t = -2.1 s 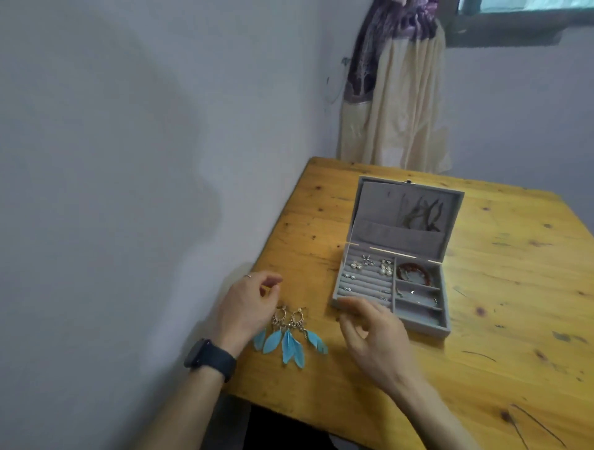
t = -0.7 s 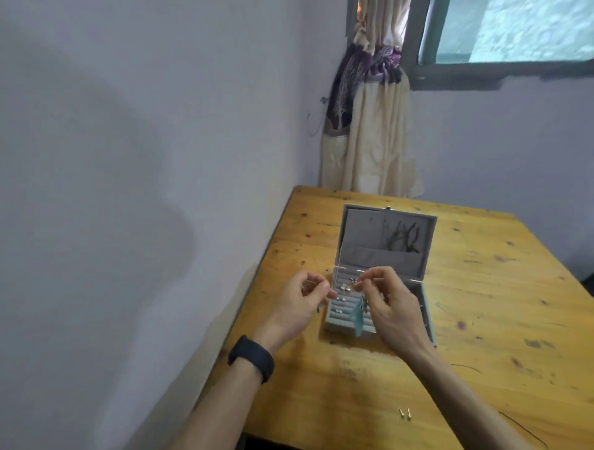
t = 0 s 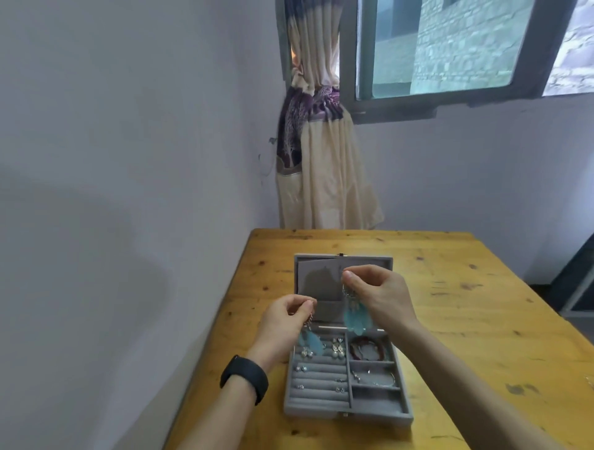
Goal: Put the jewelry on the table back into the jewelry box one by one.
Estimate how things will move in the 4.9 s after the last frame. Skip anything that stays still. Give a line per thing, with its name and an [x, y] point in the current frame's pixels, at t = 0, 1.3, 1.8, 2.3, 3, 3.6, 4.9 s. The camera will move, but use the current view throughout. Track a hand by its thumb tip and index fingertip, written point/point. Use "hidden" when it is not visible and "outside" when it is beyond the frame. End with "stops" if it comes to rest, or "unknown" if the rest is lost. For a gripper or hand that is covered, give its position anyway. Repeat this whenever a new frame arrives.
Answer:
turquoise feather earring: [355, 313] [309, 286] [311, 281] [309, 286] [313, 302] [313, 287] [310, 298]
left hand: [311, 301]/[317, 300] [296, 300]/[302, 291] [296, 301]/[308, 287] [294, 307]/[308, 295] stops
right hand: [344, 272]/[343, 273] [313, 264]/[312, 263] [320, 258]/[320, 256] [321, 267]/[321, 265] [317, 284]/[315, 282] [326, 253]/[325, 255] [313, 279]/[312, 278]

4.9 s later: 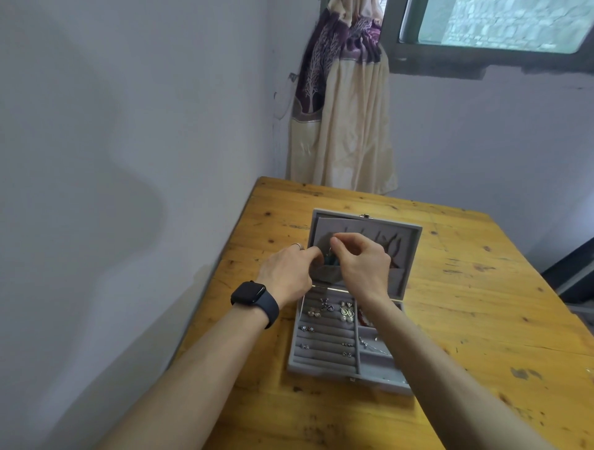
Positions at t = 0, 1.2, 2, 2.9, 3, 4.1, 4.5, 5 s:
turquoise feather earring: [330, 258] [328, 256] [325, 256] [331, 262] [332, 261] [333, 259] [339, 258] [341, 242]
left hand: [307, 262]/[322, 254] [307, 262]/[319, 252] [308, 263]/[318, 254] [309, 263]/[320, 253] [309, 263]/[320, 253] [312, 253]/[338, 223] [310, 244]/[330, 216] [321, 227]/[327, 211]
right hand: [334, 238]/[332, 236] [334, 231]/[333, 231] [333, 239]/[329, 232] [338, 238]/[336, 232] [339, 236]/[337, 229] [342, 252]/[339, 248] [345, 249]/[343, 246] [355, 231]/[352, 227]

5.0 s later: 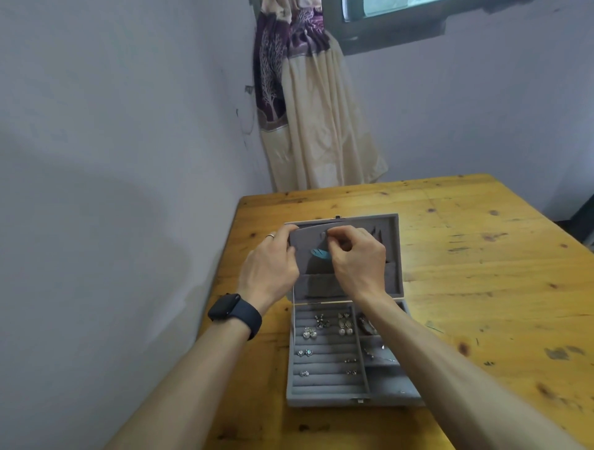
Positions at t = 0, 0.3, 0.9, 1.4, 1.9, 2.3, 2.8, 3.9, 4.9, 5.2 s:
turquoise feather earring: [321, 252] [321, 268] [329, 264] hidden hidden hidden [329, 266] [319, 263] [323, 266] [317, 265]
left hand: [293, 243]/[297, 224] [291, 246]/[295, 229] [291, 242]/[294, 234] [290, 241]/[296, 236] stops
right hand: [333, 237]/[329, 233] [331, 237]/[328, 231] [327, 237]/[325, 235] [328, 234]/[324, 233] [331, 241]/[328, 237] [325, 237]/[332, 233] [326, 243]/[329, 240] [323, 268]/[325, 265] [334, 271]/[337, 265] [328, 274]/[327, 273]

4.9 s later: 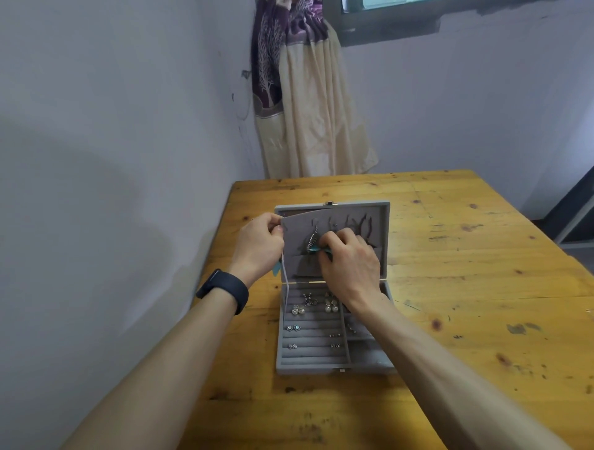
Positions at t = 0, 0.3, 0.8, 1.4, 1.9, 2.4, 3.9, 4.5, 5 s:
turquoise feather earring: [277, 268] [277, 269] [278, 267] [277, 265] [279, 269] [304, 289] [315, 247] [333, 240] [323, 244]
left hand: [278, 221]/[285, 220] [279, 221]/[287, 220] [277, 221]/[284, 219] [279, 220]/[286, 220] [284, 235]/[281, 228] [311, 260]/[305, 252] [303, 236]/[282, 243] [310, 236]/[281, 233] [301, 241]/[287, 230]
right hand: [323, 252]/[326, 246] [317, 254]/[316, 253] [310, 258]/[314, 246] [307, 264]/[304, 223] [306, 268]/[306, 245] [315, 259]/[311, 260] [333, 202]/[328, 206] [347, 209]/[341, 214] [320, 217]/[317, 221]

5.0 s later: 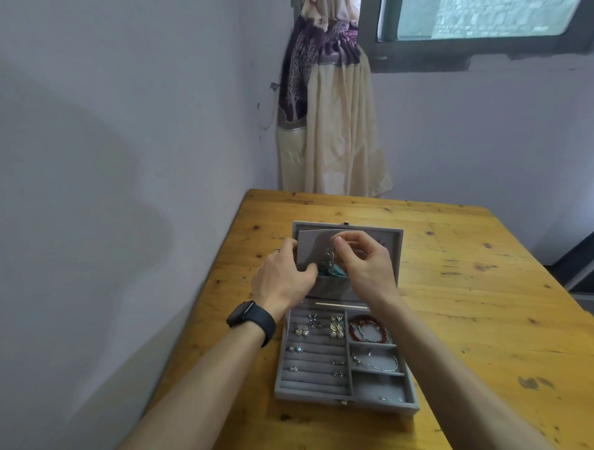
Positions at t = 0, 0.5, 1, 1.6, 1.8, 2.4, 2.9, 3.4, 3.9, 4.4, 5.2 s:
turquoise feather earring: [338, 267] [335, 262] [332, 262] [323, 263] [325, 263] [327, 261] [330, 263] [328, 263] [327, 264] [328, 264] [332, 264]
left hand: [314, 260]/[301, 247] [328, 245]/[314, 229] [322, 245]/[313, 236] [320, 245]/[316, 238] [319, 246]/[316, 235] [316, 247]/[312, 236] [315, 249]/[310, 232] [313, 249]/[307, 232] [312, 248]/[307, 230] [310, 248]/[310, 228] [315, 251]/[312, 235]
right hand: [338, 239]/[334, 242] [338, 236]/[334, 238] [337, 229]/[336, 234] [329, 247]/[332, 242] [329, 246]/[331, 241] [336, 245]/[336, 243] [337, 242]/[338, 239] [333, 240]/[335, 234] [332, 244]/[332, 240] [331, 251]/[331, 245] [335, 274]/[337, 257]

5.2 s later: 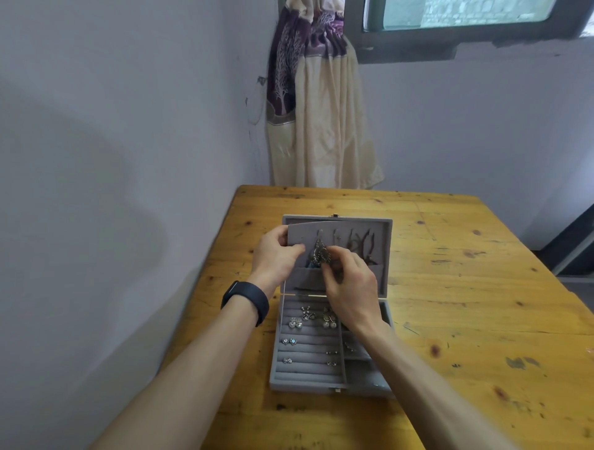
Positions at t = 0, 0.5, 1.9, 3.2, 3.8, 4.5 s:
thin dark cord necklace: hidden hidden outside outside outside [559, 434]
left hand: [305, 243]/[302, 227] [305, 248]/[303, 233] outside/[394, 448] outside outside [490, 367]/[485, 365]
right hand: [325, 266]/[328, 249] [325, 269]/[328, 248] outside outside outside [562, 397]/[555, 389]

